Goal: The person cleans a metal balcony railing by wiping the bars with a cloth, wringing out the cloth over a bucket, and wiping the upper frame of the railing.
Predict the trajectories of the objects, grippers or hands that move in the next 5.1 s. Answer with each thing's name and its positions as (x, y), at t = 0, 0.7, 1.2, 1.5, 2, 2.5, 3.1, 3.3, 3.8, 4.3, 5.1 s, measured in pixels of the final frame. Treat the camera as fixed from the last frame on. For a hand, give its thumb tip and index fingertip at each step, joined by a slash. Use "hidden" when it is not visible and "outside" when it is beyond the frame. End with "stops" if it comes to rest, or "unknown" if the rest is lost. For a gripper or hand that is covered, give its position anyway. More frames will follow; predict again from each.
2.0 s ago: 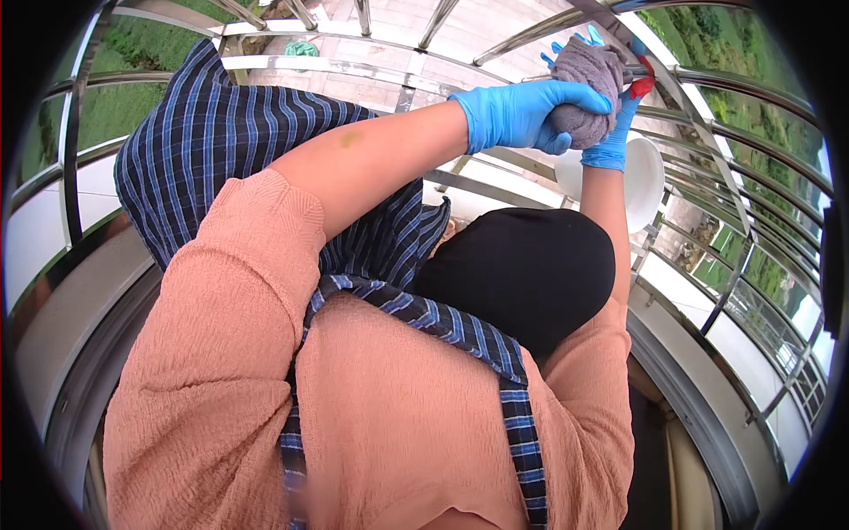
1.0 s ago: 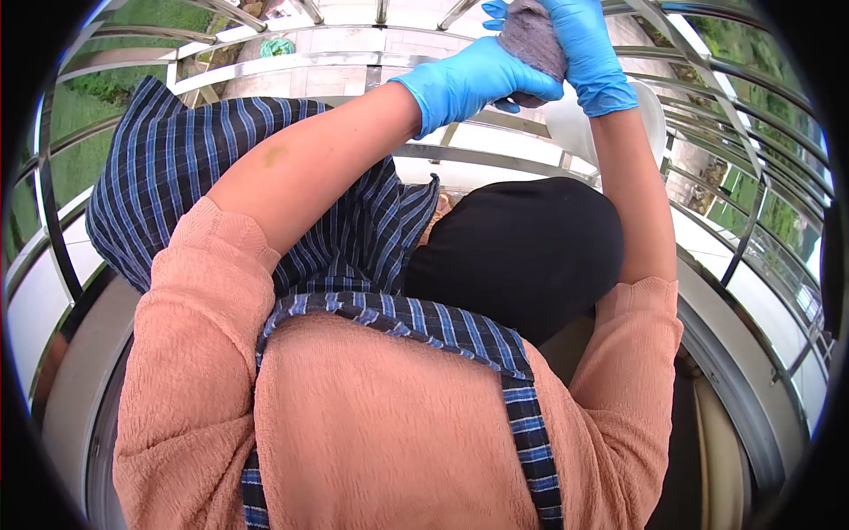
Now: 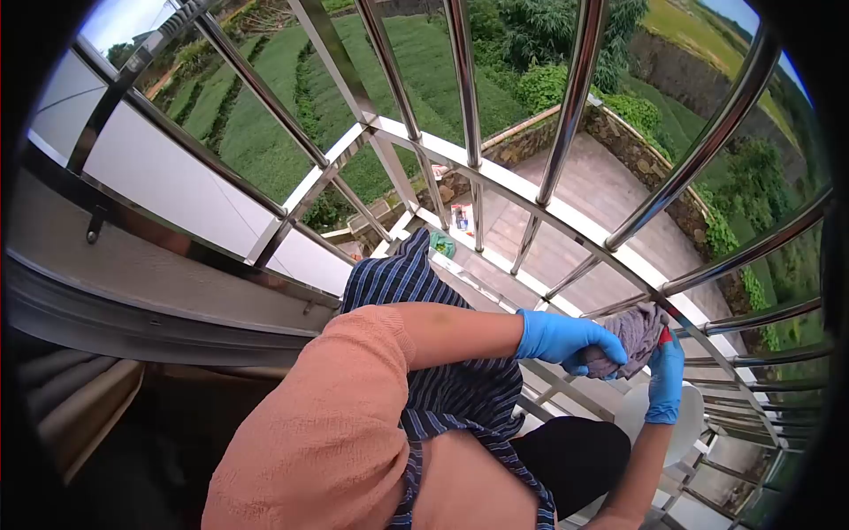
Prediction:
purple-gray cleaning cloth: (627, 338) (653, 362) (631, 336) (602, 320) (598, 294) (564, 297) (582, 255) (563, 254) (541, 261) (454, 171) (302, 169)
left hand: (621, 357)/(619, 365) (615, 368)/(632, 390) (619, 384)/(619, 386) (611, 358)/(598, 360) (594, 318)/(597, 292) (599, 303)/(615, 263) (583, 281)/(571, 256) (562, 282)/(543, 254) (540, 285)/(517, 263) (461, 197)/(420, 178) (316, 184)/(321, 180)
right hand: (671, 329)/(659, 321) (726, 324)/(701, 277) (657, 285)/(654, 283) (616, 271)/(621, 268) (727, 278)/(730, 273) (747, 283)/(743, 279) (731, 162)/(721, 163) (713, 185)/(710, 189) (707, 173)/(699, 199) (710, 196)/(701, 214) (705, 203)/(703, 220)

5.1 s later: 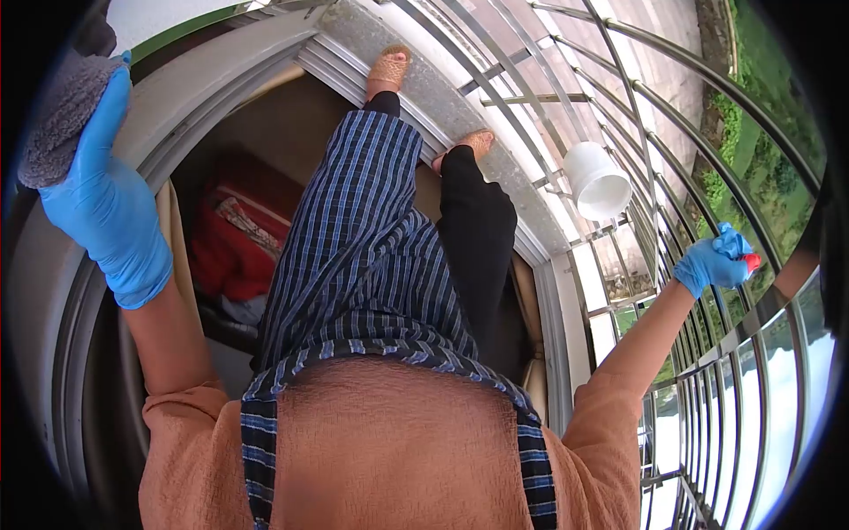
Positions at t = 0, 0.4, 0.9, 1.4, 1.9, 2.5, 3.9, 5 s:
purple-gray cleaning cloth: (66, 113) (83, 134) (139, 263) (126, 243) (151, 241) (107, 270) (27, 278) (243, 161)
left hand: (108, 92)/(112, 69) (139, 124)/(123, 106) (210, 263)/(183, 240) (205, 265)/(146, 229) (253, 319)/(143, 279) (211, 337)/(132, 291) (98, 332)/(112, 224) (245, 226)/(186, 178)
right hand: (750, 250)/(733, 256) (751, 255)/(733, 258) (757, 259)/(732, 259) (755, 258)/(734, 253) (741, 240)/(728, 222) (731, 233)/(725, 214) unknown

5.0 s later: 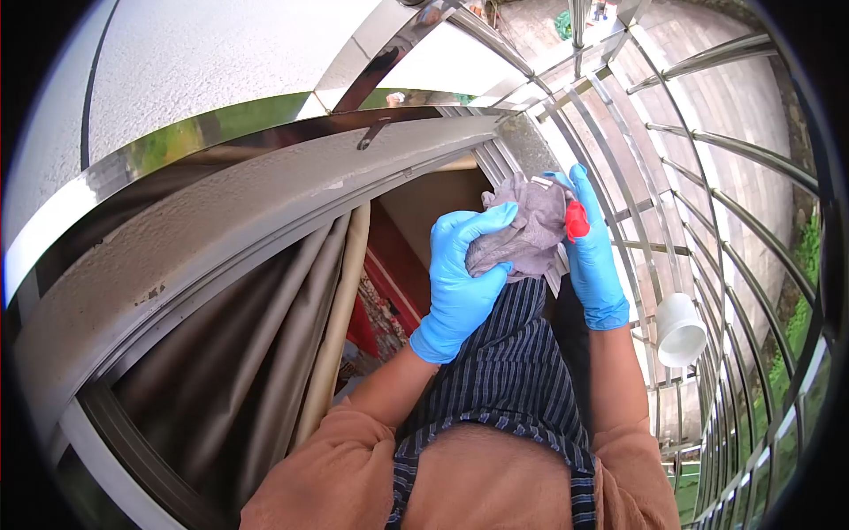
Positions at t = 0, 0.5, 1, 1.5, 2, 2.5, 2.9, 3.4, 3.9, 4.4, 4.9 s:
purple-gray cleaning cloth: (523, 228) (507, 246) (548, 164) outside (624, 20) (476, 54) outside outside outside hidden hidden
left hand: (503, 266)/(500, 218) (471, 200)/(470, 169) (455, 140)/(383, 67) outside outside outside outside outside outside outside outside
right hand: (564, 206)/(572, 172) (512, 294)/(532, 218) (587, 246)/(588, 188) (486, 2)/outside (567, 25)/(590, 5) (410, 100)/(423, 64) (489, 73)/(512, 30) outside outside unknown

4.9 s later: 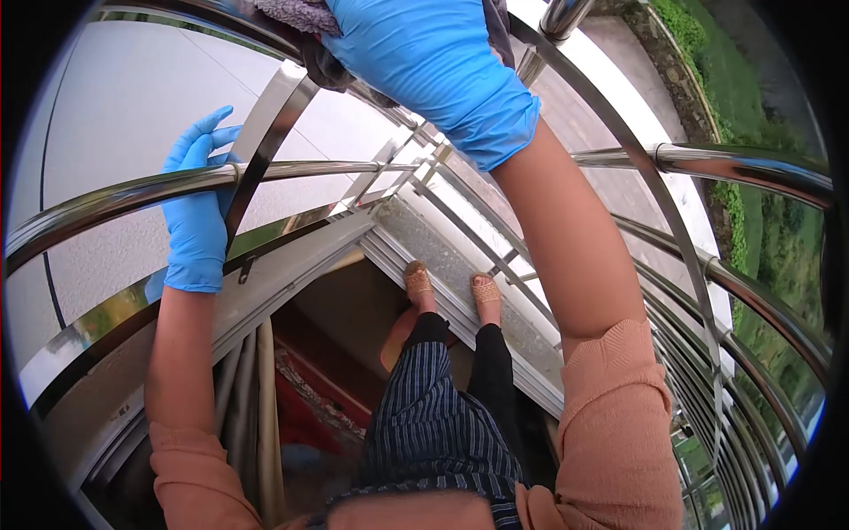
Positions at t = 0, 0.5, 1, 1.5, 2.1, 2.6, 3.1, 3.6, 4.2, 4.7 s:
purple-gray cleaning cloth: (302, 19) (399, 48) (388, 56) (357, 84) (427, 78) (365, 127) (352, 140) (382, 135) (332, 121) (395, 130)
right hand: outside outside (388, 3)/outside (371, 45)/(360, 30) (455, 26)/(439, 19) (366, 101)/(355, 83) (355, 84)/(353, 52) (411, 94)/(408, 95) (338, 84)/(355, 61) (404, 119)/(411, 103)

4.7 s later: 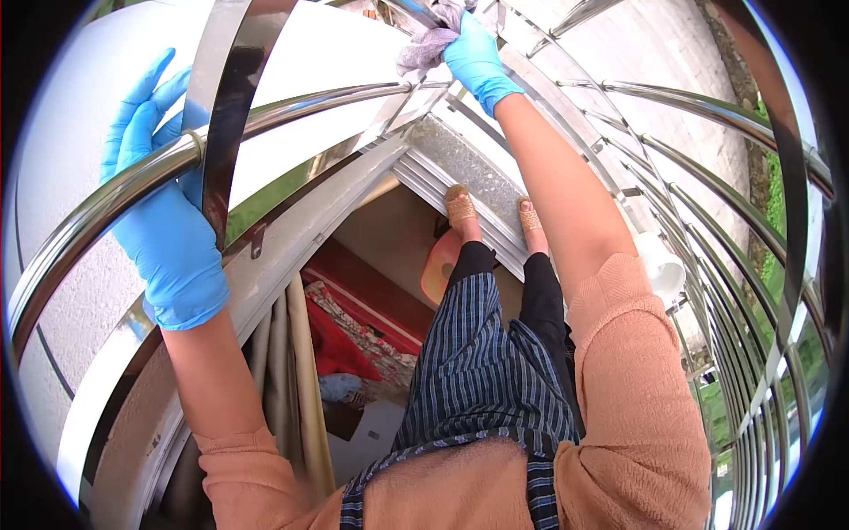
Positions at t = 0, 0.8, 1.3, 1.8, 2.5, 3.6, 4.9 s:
purple-gray cleaning cloth: (430, 42) (525, 213) (521, 243) (419, 284) (474, 275) (525, 302) (335, 190)
left hand: (155, 97)/(173, 57) (511, 267)/(493, 210) (477, 251)/(484, 225) (288, 321)/(313, 285) (453, 329)/(454, 275) (471, 387)/(481, 341) (334, 263)/(332, 236)
right hand: (441, 28)/(447, 9) (592, 218)/(539, 183) (590, 254)/(525, 233) (602, 273)/(592, 267) (500, 316)/(500, 304) (582, 230)/(587, 194) (276, 114)/(274, 87)

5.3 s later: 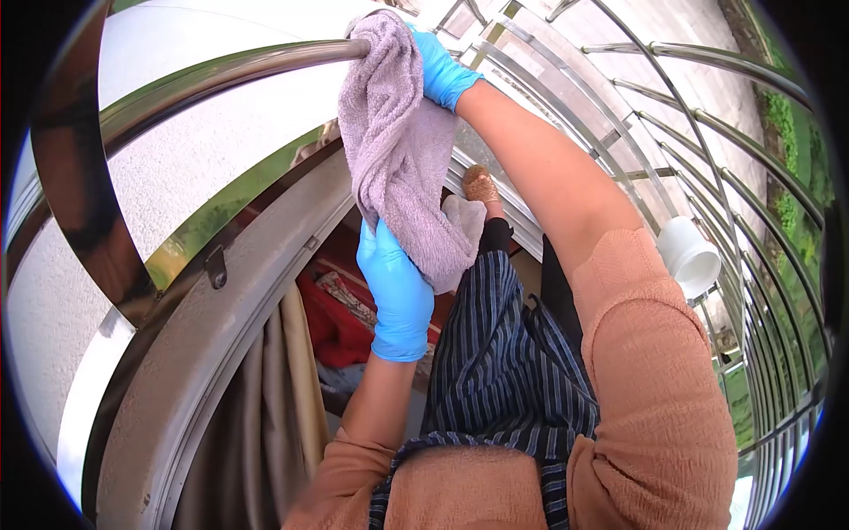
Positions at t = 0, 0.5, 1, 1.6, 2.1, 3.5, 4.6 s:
purple-gray cleaning cloth: (398, 152) (456, 146) (409, 144) (430, 148) outside (366, 163) (328, 261)
left hand: (379, 206)/(388, 186) (430, 225)/(437, 199) (411, 241)/(407, 208) (416, 234)/(421, 203) (535, 264)/(520, 155) (328, 50)/(347, 30) (307, 242)/(261, 208)
right hand: (373, 59)/(374, 47) (462, 66)/(462, 45) (368, 59)/(361, 46) (422, 37)/(419, 39) unknown

